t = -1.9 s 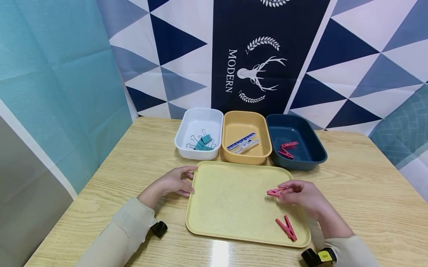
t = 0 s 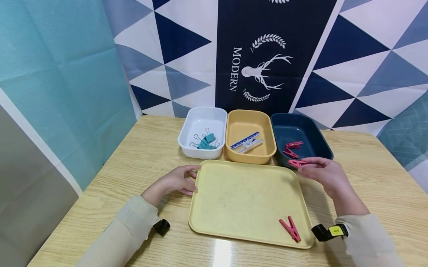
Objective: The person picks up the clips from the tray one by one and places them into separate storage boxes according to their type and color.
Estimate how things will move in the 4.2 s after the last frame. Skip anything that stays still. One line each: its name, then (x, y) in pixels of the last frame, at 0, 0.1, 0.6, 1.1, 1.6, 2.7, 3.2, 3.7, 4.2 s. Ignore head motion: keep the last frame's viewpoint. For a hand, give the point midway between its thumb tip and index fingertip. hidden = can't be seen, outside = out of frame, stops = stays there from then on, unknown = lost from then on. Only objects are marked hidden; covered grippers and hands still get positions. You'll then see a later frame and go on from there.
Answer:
red clothespin: (298, 163) (299, 162) (301, 156) (306, 151) (305, 149) (300, 142) (304, 159) stops
right hand: (306, 165) (307, 164) (309, 158) (313, 151) (312, 150) (308, 142) (310, 138) (315, 137) (315, 142)

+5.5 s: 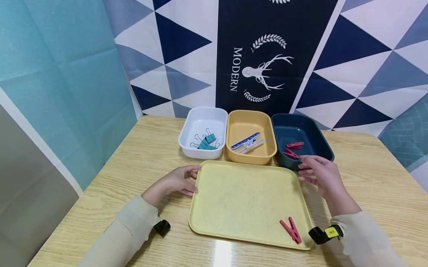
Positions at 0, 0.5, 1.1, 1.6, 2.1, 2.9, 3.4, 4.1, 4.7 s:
red clothespin: (292, 231) (292, 231) (292, 231) (292, 231) (292, 231) (292, 231) (291, 229) (289, 217) (294, 204)
right hand: (309, 157) (307, 165) (301, 174) (295, 186) (293, 200) (291, 223) (290, 226) (290, 213) (296, 198)

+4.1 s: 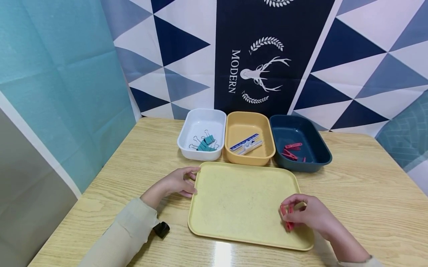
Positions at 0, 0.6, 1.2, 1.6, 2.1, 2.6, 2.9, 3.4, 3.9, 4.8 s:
red clothespin: (288, 217) (293, 204) (299, 190) (303, 182) (306, 169) (304, 159) (304, 155) (309, 152) (312, 150) (302, 157)
right hand: (288, 213) (294, 198) (302, 185) (304, 176) (309, 164) (309, 153) (310, 149) (316, 146) (319, 143) (320, 141)

